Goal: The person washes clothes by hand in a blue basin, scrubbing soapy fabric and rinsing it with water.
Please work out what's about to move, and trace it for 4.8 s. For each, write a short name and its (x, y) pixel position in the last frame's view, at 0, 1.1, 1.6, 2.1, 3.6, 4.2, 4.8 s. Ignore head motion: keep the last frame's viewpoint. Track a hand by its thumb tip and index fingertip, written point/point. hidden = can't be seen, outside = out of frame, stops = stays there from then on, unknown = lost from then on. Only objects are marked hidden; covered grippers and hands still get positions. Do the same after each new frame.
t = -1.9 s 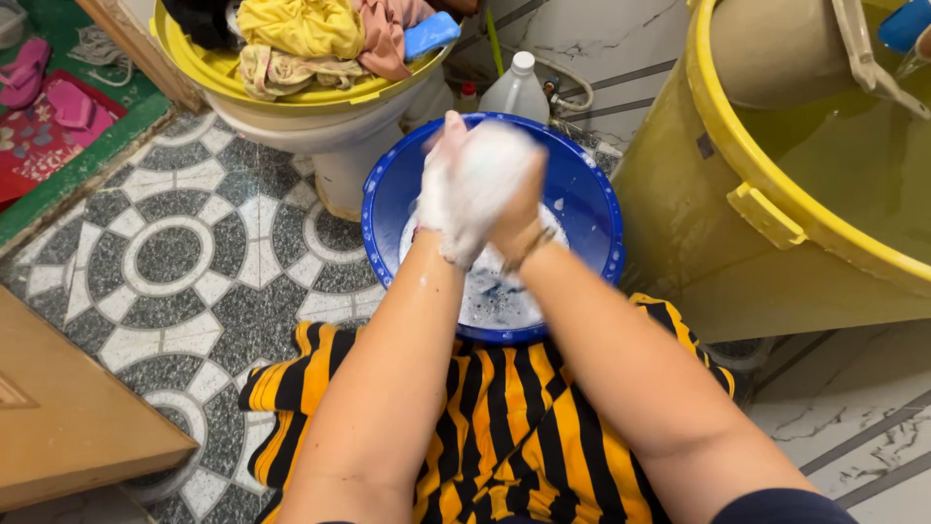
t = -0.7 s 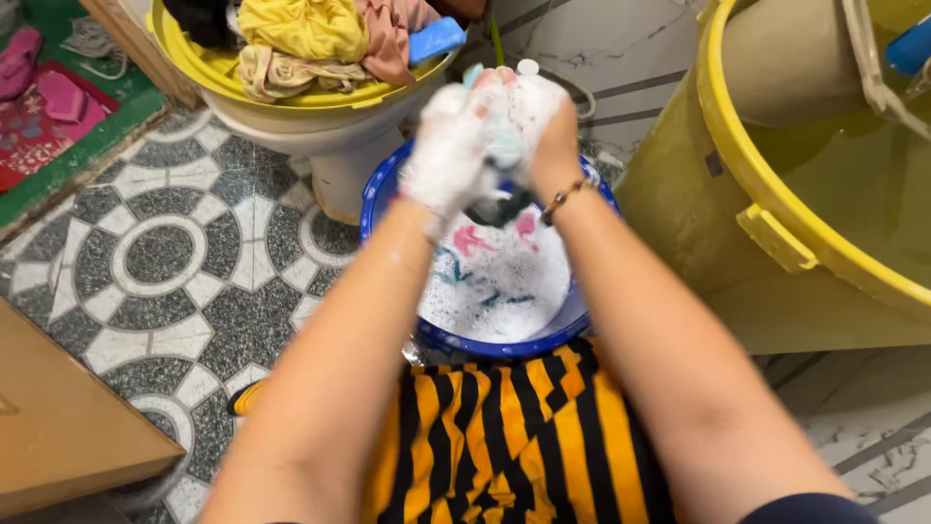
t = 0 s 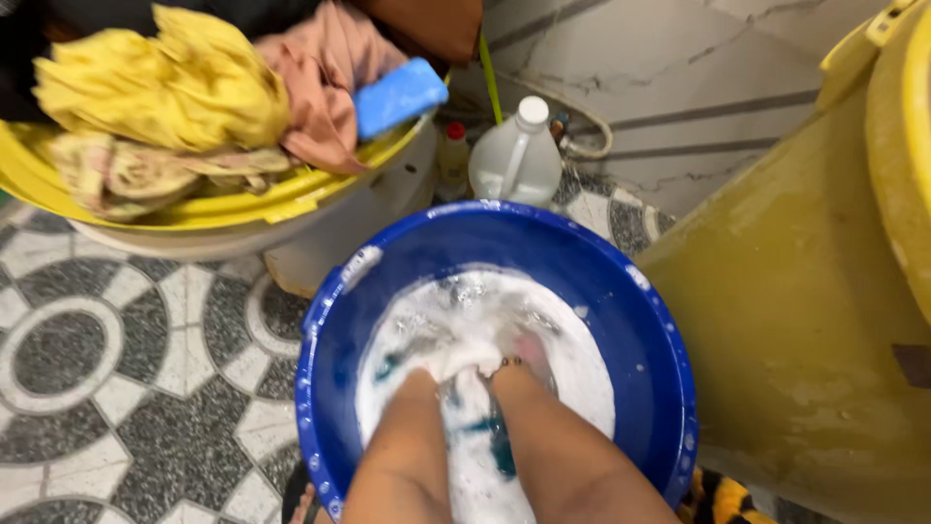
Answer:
light aqua garment: hidden (483, 246) (489, 250) (468, 240) (129, 87) stops
dark teal garment: (495, 437) (495, 437) (495, 437) (495, 437) (495, 437) (436, 370) (407, 472)
left hand: (449, 362)/(446, 357) (487, 203)/(485, 206) (525, 229)/(526, 244) (480, 202)/(489, 241) (319, 197)/(325, 200) (423, 274)/(425, 276) (479, 258)/(454, 250)
right hand: (461, 360)/(465, 358) (505, 267)/(514, 219) (453, 333)/(473, 312) (450, 308)/(461, 296) (124, 77)/(97, 72) (437, 363)/(448, 324) (491, 288)/(451, 216)

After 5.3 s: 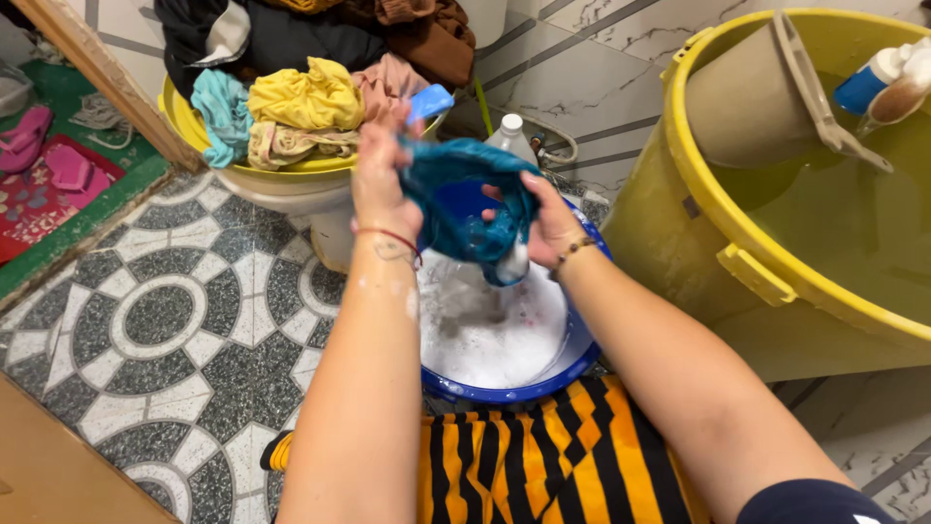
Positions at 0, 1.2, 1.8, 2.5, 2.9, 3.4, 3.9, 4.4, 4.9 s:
dark teal garment: (468, 201) (476, 236) (491, 227) (470, 223) (470, 219) (433, 191) (500, 253) (486, 263) (438, 229)
left hand: (410, 136)/(399, 125) (435, 179)/(464, 182) (510, 172)/(505, 184) (470, 193)/(491, 192) (402, 222)/(401, 201) (466, 182)/(458, 148) (447, 175)/(466, 188) (475, 253)/(475, 263) (420, 208)/(444, 204)
right hand: (519, 180)/(502, 183) (472, 185)/(473, 196) (492, 256)/(485, 229) (480, 198)/(483, 205) (533, 168)/(533, 187) (497, 177)/(455, 230) (473, 194)/(483, 228) (514, 164)/(525, 179) (438, 133)/(440, 104)

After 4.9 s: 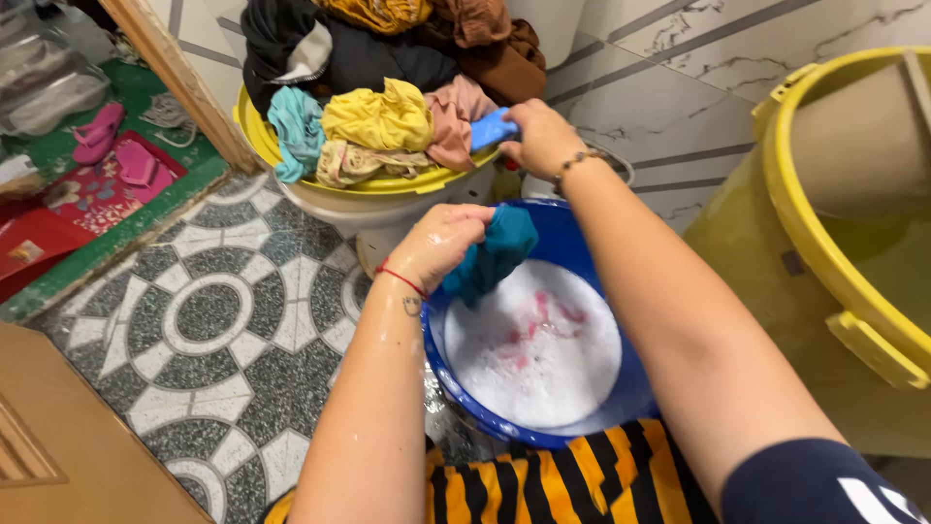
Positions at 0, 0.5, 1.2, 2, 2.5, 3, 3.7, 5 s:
dark teal garment: (492, 250) (479, 250) (553, 316) (524, 299) (491, 274) (558, 322) (527, 304) (519, 284)
blue soap bar: (495, 128) (490, 125) (570, 266) (575, 252) (576, 248) (634, 232) (643, 206) (599, 198)
pink garment: (535, 327) (535, 327) (535, 327) (572, 323) (532, 287) hidden hidden hidden
left hand: (482, 234)/(508, 231) (489, 257)/(494, 223) (574, 258)/(593, 224) (542, 285)/(553, 219) (518, 241)/(533, 199) (558, 253)/(590, 236) (501, 233)/(539, 248) (502, 228)/(529, 217)
right hand: (502, 150)/(506, 120) (506, 146)/(504, 126) (522, 251)/(531, 219) (530, 315)/(529, 306) (564, 255)/(540, 258) (573, 208)/(583, 187) (572, 202)/(582, 175) (564, 184)/(563, 178)

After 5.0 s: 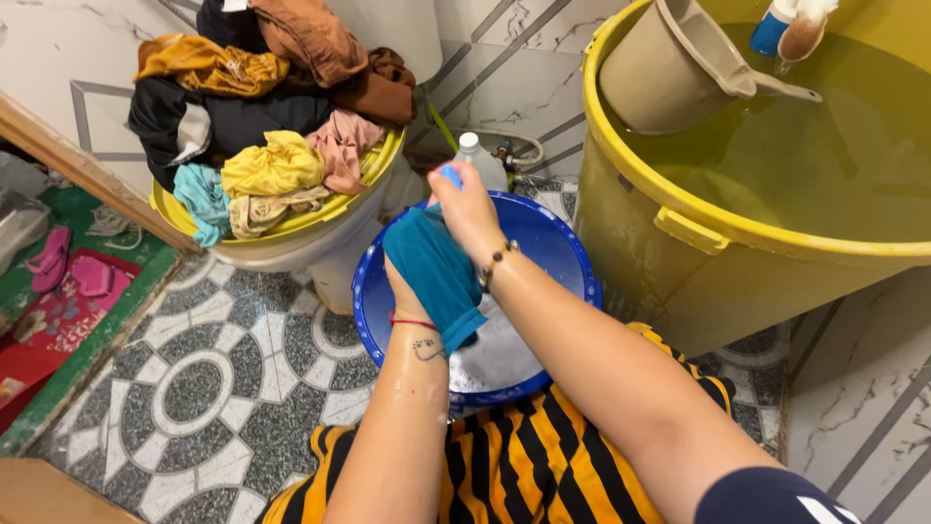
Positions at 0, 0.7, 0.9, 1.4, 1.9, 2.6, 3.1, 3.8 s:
dark teal garment: (433, 274) (400, 276) (373, 270) (437, 278) (393, 256) (394, 266) (485, 315) (468, 297)
blue soap bar: (451, 178) (435, 193) (382, 246) (454, 197) (421, 177) (358, 146) stops
left hand: (401, 230)/(422, 213) (375, 214)/(390, 193) (370, 205)/(399, 183) (436, 213)/(436, 204) (356, 218)/(354, 216) (364, 207)/(355, 186) (420, 210)/(446, 215) (402, 188)/(434, 215)
right hand: (432, 175)/(433, 170) (414, 189)/(423, 182) (372, 257)/(378, 234) (442, 193)/(442, 190) (427, 152)/(423, 163) (392, 188)/(386, 208) (417, 200)/(429, 226) (423, 187)/(432, 197)

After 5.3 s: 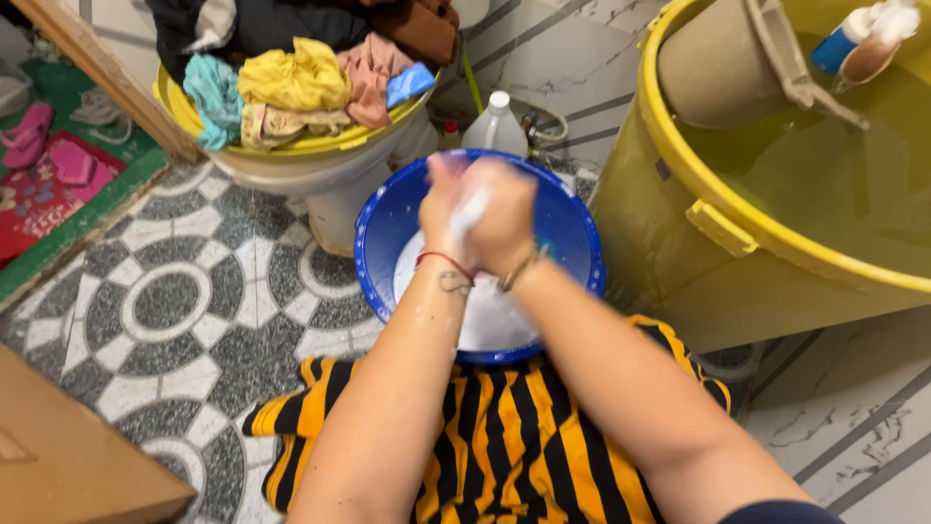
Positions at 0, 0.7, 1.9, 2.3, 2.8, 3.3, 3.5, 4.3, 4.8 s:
dark teal garment: (487, 226) (501, 248) (469, 190) (499, 258) (491, 254) (483, 250) (466, 255) (462, 272) (492, 298)
left hand: (441, 157)/(466, 180) (454, 161)/(484, 176) (393, 130)/(381, 134) (451, 160)/(467, 187) (421, 134)/(451, 164) (489, 245)/(482, 230) (484, 213)/(480, 200) (429, 202)/(458, 199) (449, 203)/(483, 212)
right hand: (458, 160)/(470, 174) (484, 119)/(487, 153) (516, 142)/(518, 138) (477, 132)/(478, 163) (454, 154)/(459, 170) (493, 163)/(491, 187) (473, 266)/(463, 243) (434, 205)/(447, 219) (465, 193)/(470, 210)

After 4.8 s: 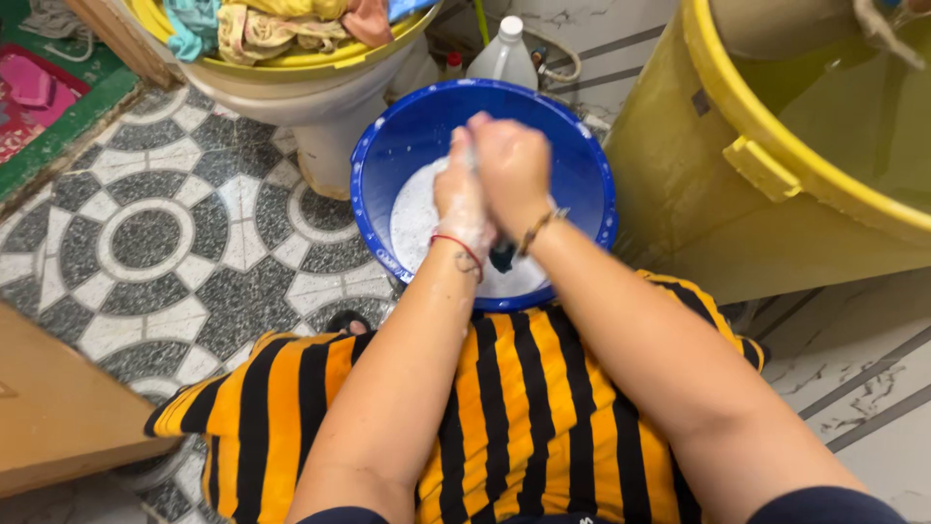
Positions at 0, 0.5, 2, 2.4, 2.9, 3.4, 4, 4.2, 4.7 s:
dark teal garment: (498, 240) (452, 114) (514, 155) (478, 140) (473, 177) (492, 163) (486, 131) (489, 105) (476, 117)
left hand: (456, 131)/(492, 145) (400, 32)/(403, 21) (522, 163)/(512, 167) (444, 119)/(429, 90) (440, 125)/(425, 132) (458, 122)/(485, 132) (460, 80)/(487, 107) (454, 58)/(480, 94) (440, 44)/(421, 60)
right hand: (476, 119)/(479, 140) (477, 186)/(474, 153) (511, 85)/(502, 112) (514, 128)/(497, 99) (481, 207)/(476, 170) (477, 108)/(485, 133) (481, 83)/(483, 104) (476, 105)/(481, 120) (510, 104)/(517, 89)

